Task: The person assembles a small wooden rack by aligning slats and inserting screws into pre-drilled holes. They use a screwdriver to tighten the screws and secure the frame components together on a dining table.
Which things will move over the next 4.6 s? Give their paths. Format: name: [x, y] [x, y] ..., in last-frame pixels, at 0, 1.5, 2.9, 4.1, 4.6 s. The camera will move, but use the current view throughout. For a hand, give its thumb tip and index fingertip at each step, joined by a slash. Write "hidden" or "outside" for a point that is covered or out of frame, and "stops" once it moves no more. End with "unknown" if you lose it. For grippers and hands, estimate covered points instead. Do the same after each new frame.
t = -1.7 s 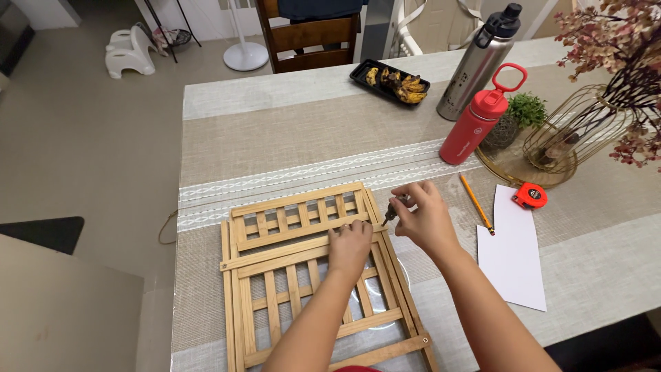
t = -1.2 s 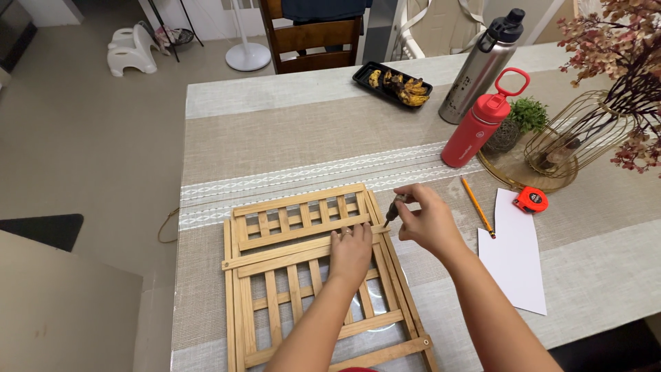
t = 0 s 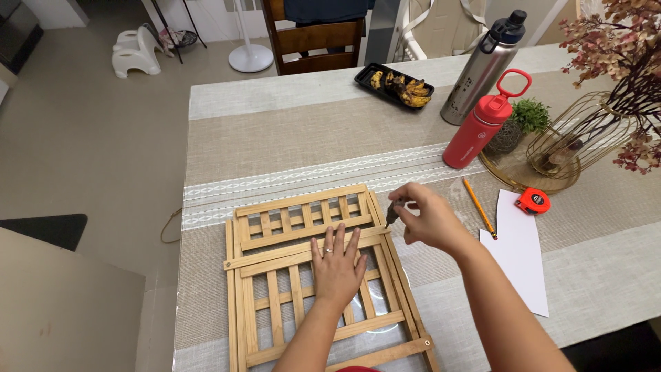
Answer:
right hand: [394, 211]/[392, 200] [387, 205]/[395, 201] [388, 204]/[392, 199] stops

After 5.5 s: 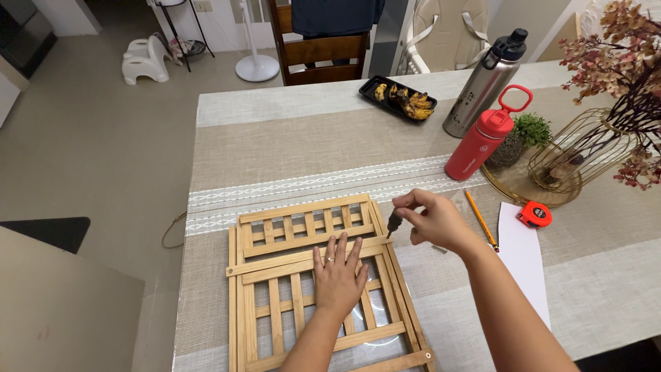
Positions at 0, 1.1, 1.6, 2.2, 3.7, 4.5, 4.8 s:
left hand: [366, 266]/[359, 238] [365, 266]/[358, 238] [387, 238]/[381, 211] [409, 225]/[397, 212] [410, 231]/[399, 213] stops

